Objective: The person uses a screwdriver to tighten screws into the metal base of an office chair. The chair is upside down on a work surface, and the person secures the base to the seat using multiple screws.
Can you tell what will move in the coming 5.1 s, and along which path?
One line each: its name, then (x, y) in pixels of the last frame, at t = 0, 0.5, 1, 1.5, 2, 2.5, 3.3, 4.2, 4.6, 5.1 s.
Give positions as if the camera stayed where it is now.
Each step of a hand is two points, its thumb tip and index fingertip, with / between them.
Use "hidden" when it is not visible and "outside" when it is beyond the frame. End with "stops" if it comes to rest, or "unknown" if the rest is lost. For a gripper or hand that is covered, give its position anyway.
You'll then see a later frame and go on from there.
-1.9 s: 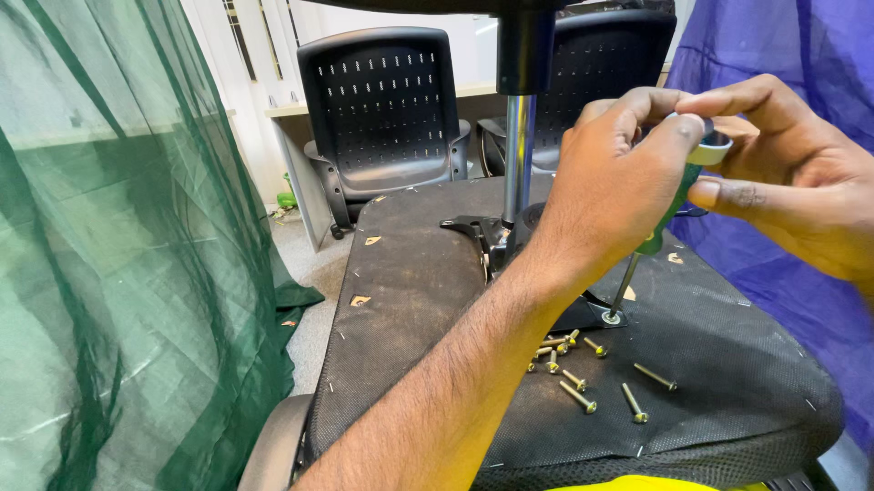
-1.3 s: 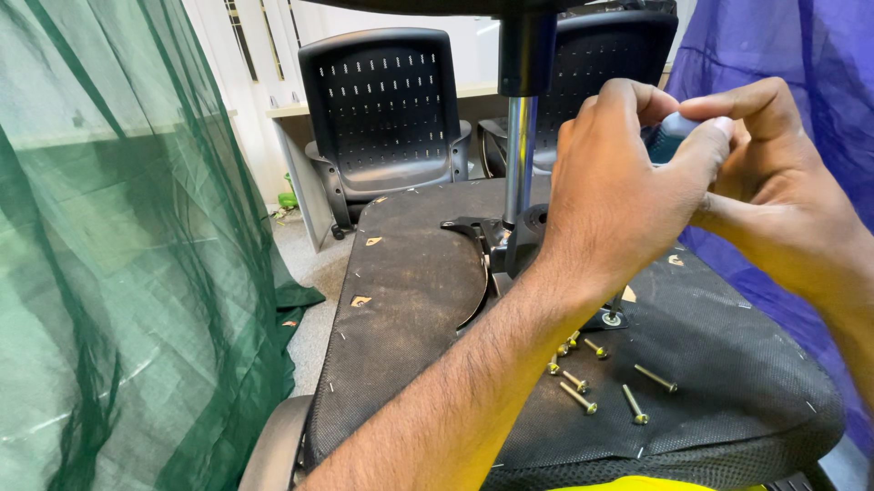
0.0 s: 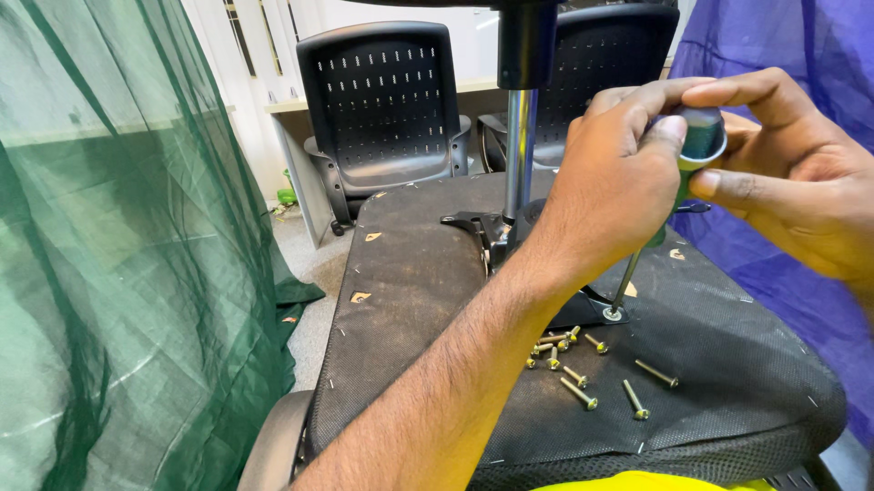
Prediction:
green-handled screwdriver: (683, 180) (669, 144) (685, 177) (660, 132) (678, 190) (659, 139) (665, 133) (661, 137) (681, 184) (664, 138)
left hand: (675, 115)/(697, 91) (730, 129)/(655, 111) (675, 114)/(685, 93) (722, 122)/(666, 106) (706, 118)/(698, 94) (710, 127)/(667, 102) (737, 121)/(662, 97) (728, 125)/(648, 109) (713, 118)/(699, 103) (730, 129)/(656, 104)
right hand: (701, 184)/(694, 99) (665, 188)/(698, 110) (702, 181)/(694, 101) (655, 191)/(682, 109) (695, 187)/(695, 107) (678, 193)/(695, 106) (659, 189)/(690, 110) (659, 189)/(686, 112) (690, 186)/(694, 106) (664, 189)/(696, 109)

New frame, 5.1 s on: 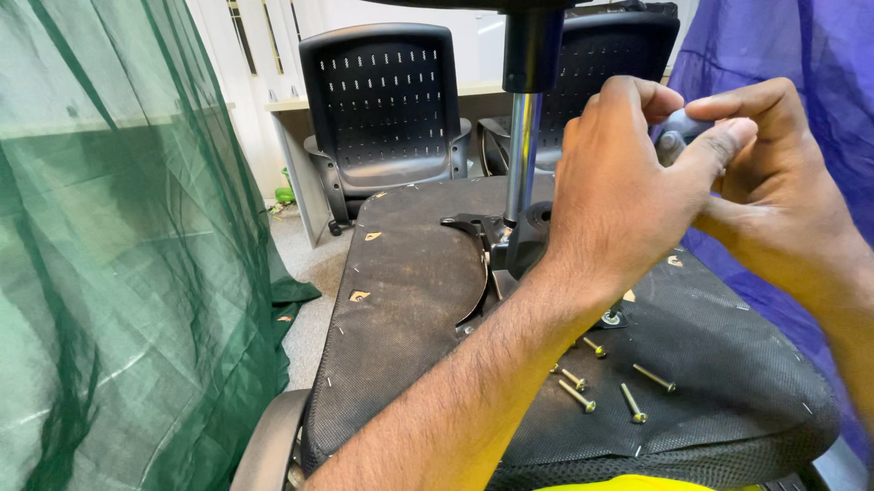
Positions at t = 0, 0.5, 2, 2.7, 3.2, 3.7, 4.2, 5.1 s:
green-handled screwdriver: (669, 145) (669, 204) (674, 147) (668, 143) (668, 149) (668, 148) (674, 149) (677, 148)
left hand: (735, 137)/(662, 111) (697, 133)/(702, 120) (743, 133)/(660, 111) (700, 113)/(693, 101) (710, 137)/(676, 116) (710, 131)/(682, 111) (712, 139)/(688, 118) (733, 135)/(669, 122)
right hand: (668, 195)/(701, 117) (706, 196)/(696, 114) (672, 198)/(704, 118) (695, 205)/(700, 116) (684, 203)/(705, 110) (698, 201)/(717, 120) (704, 196)/(713, 114) (697, 194)/(716, 112)

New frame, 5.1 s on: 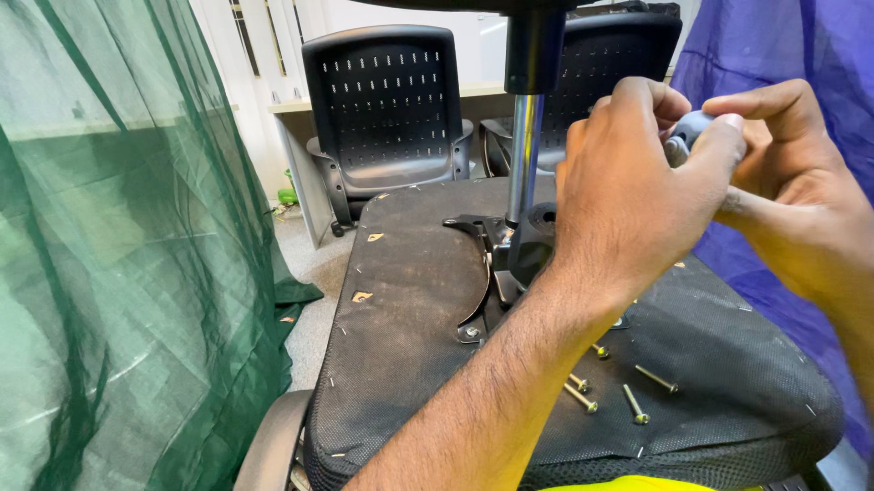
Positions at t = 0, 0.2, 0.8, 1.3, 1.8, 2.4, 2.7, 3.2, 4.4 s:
green-handled screwdriver: (680, 147) (672, 145) (681, 150) (700, 180) (678, 152) (713, 161) (686, 153) (722, 157) (719, 149)
left hand: (737, 135)/(672, 122) (713, 122)/(699, 110) (745, 135)/(681, 116) (700, 125)/(717, 116) (748, 130)/(671, 114) (702, 118)/(714, 111) (762, 133)/(671, 110) (715, 130)/(716, 119) (705, 122)/(708, 116)
right hand: (700, 194)/(720, 112) (717, 197)/(713, 115) (674, 194)/(711, 115) (711, 199)/(696, 118) (679, 196)/(716, 121) (713, 194)/(714, 112) (683, 190)/(722, 119) (724, 201)/(721, 115) (713, 201)/(725, 119)

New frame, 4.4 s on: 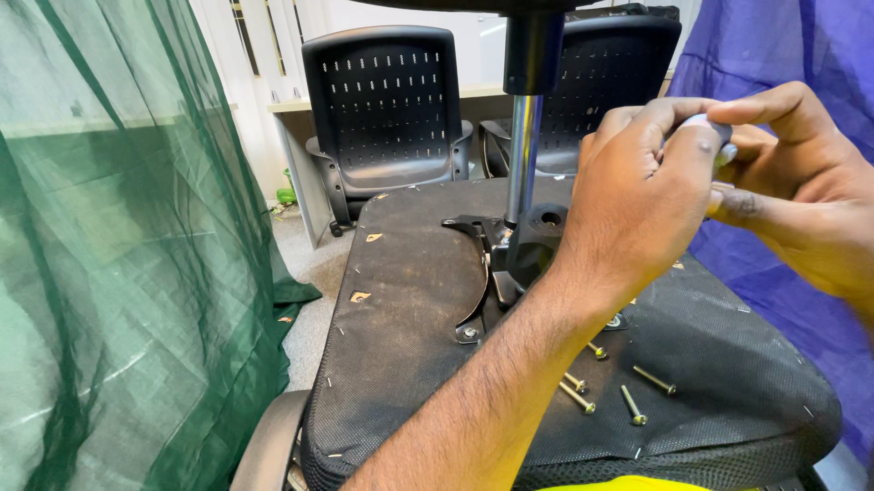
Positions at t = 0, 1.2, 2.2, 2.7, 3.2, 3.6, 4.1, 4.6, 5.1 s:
green-handled screwdriver: (718, 150) (696, 152) (681, 151) (672, 153) (679, 152) (677, 153) (699, 149) (690, 158) (711, 142)
left hand: (704, 124)/(708, 117) (774, 132)/(677, 108) (741, 134)/(678, 110) (738, 138)/(689, 132) (725, 140)/(690, 97) (749, 132)/(666, 129) (730, 138)/(717, 111) (759, 143)/(675, 122) (720, 145)/(715, 112)
right hand: (713, 203)/(725, 121) (697, 185)/(732, 126) (695, 198)/(718, 120) (689, 212)/(712, 126) (705, 202)/(723, 120) (668, 198)/(704, 120) (732, 202)/(733, 115) (684, 196)/(719, 127) (722, 203)/(732, 118)

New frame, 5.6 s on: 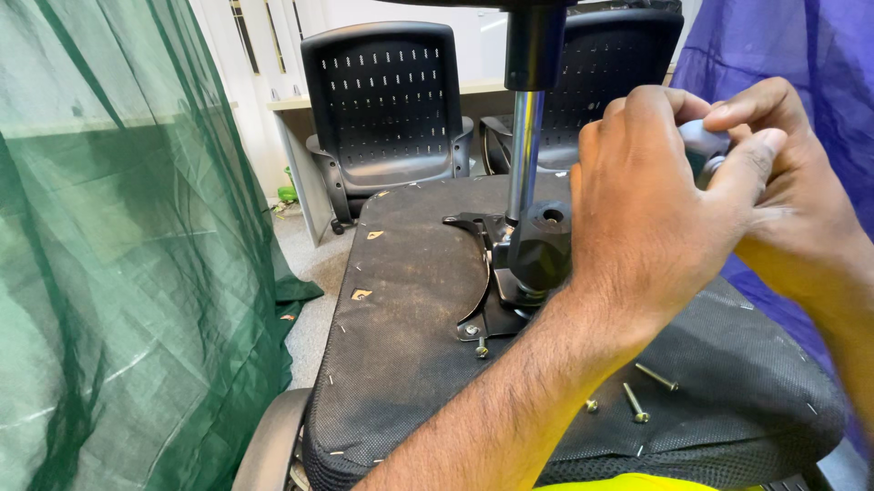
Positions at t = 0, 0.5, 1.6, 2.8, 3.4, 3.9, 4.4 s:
left hand: (775, 141)/(690, 125) (751, 143)/(734, 104) (734, 148)/(722, 112) (731, 136)/(717, 100) (746, 138)/(699, 114) (770, 138)/(695, 113) (747, 141)/(705, 130)
right hand: (696, 213)/(726, 133) (734, 201)/(735, 115) (732, 198)/(739, 116) (721, 200)/(740, 124) (705, 204)/(731, 122) (708, 191)/(737, 122) (708, 217)/(727, 123)

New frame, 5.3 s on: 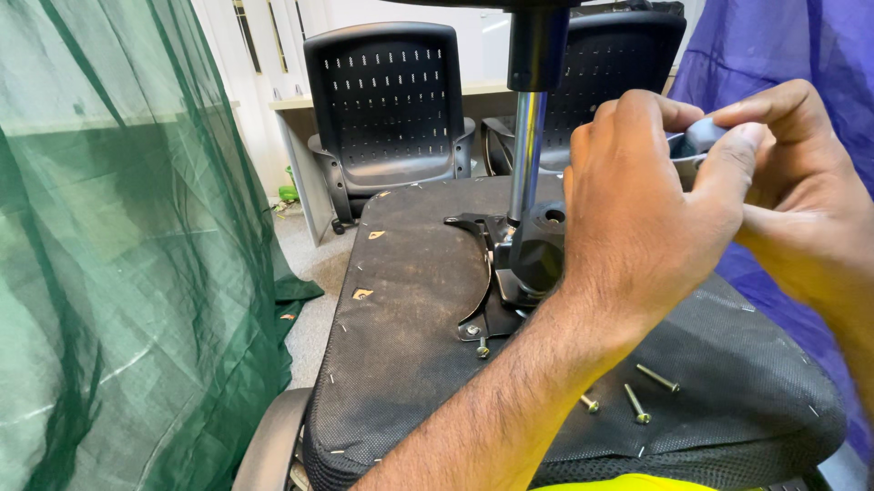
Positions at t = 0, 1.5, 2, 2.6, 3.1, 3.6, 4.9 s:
left hand: (754, 139)/(684, 136) (710, 139)/(708, 119) (768, 142)/(691, 130) (722, 138)/(711, 114) (772, 141)/(683, 123) (724, 135)/(718, 114) (753, 139)/(678, 103)
right hand: (698, 201)/(729, 135) (715, 205)/(729, 116) (715, 204)/(749, 142) (713, 201)/(724, 124) (695, 197)/(730, 133) (734, 201)/(730, 125) (698, 196)/(738, 140)

